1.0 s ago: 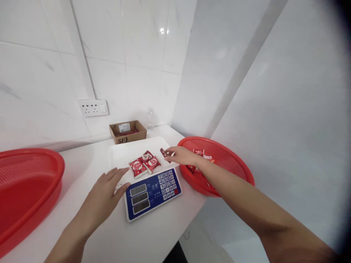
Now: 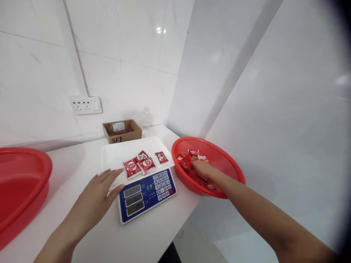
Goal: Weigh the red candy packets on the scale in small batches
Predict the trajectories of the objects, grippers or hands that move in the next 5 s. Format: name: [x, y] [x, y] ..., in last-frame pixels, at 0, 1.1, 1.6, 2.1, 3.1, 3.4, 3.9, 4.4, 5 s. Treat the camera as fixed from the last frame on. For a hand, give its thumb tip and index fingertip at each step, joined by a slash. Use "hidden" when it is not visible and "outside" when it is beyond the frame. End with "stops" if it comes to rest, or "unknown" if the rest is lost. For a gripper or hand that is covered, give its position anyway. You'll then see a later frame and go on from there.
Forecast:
red candy packet with round white logo: [147, 165] [147, 165] [147, 165] [147, 165] [146, 162] [142, 155] [100, 170] [25, 197] [25, 197]
left hand: [122, 183]/[123, 170] [113, 178]/[116, 165] unknown
right hand: [192, 165]/[191, 166] [156, 207]/[155, 213] [154, 221]/[155, 228] [154, 221]/[154, 227] [154, 220]/[152, 227] [154, 220]/[152, 225] stops

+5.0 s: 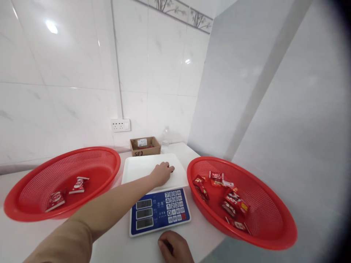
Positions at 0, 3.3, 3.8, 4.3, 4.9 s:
large red LOVE candy packet: [237, 201] hidden [164, 159] [149, 171] [149, 171]
left hand: [173, 176]/[173, 170] [129, 221]/[129, 218] [127, 221]/[130, 222] stops
right hand: [160, 241]/[158, 247] [230, 193]/[230, 193] [162, 170]/[159, 168] [174, 172]/[173, 171] [175, 173]/[168, 176]

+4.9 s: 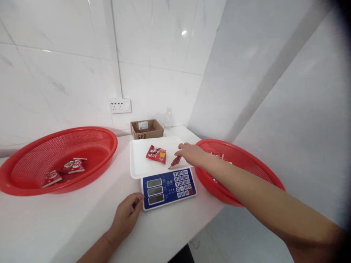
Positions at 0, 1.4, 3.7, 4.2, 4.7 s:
right hand: [183, 155]/[176, 157] [178, 157]/[172, 153] [211, 174]/[207, 162] [210, 171]/[208, 166] [210, 162]/[209, 161]

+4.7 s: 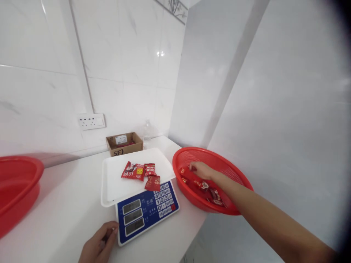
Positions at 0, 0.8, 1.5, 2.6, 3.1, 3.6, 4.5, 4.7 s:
narrow pink candy packet: [191, 168] [131, 186] stops
right hand: [189, 171]/[188, 171] [149, 193]/[143, 187] [120, 216]/[120, 197] [165, 239]/[168, 252] [206, 174]/[205, 173] [203, 171]/[205, 176] [161, 202]/[158, 203] [153, 249]/[158, 262]

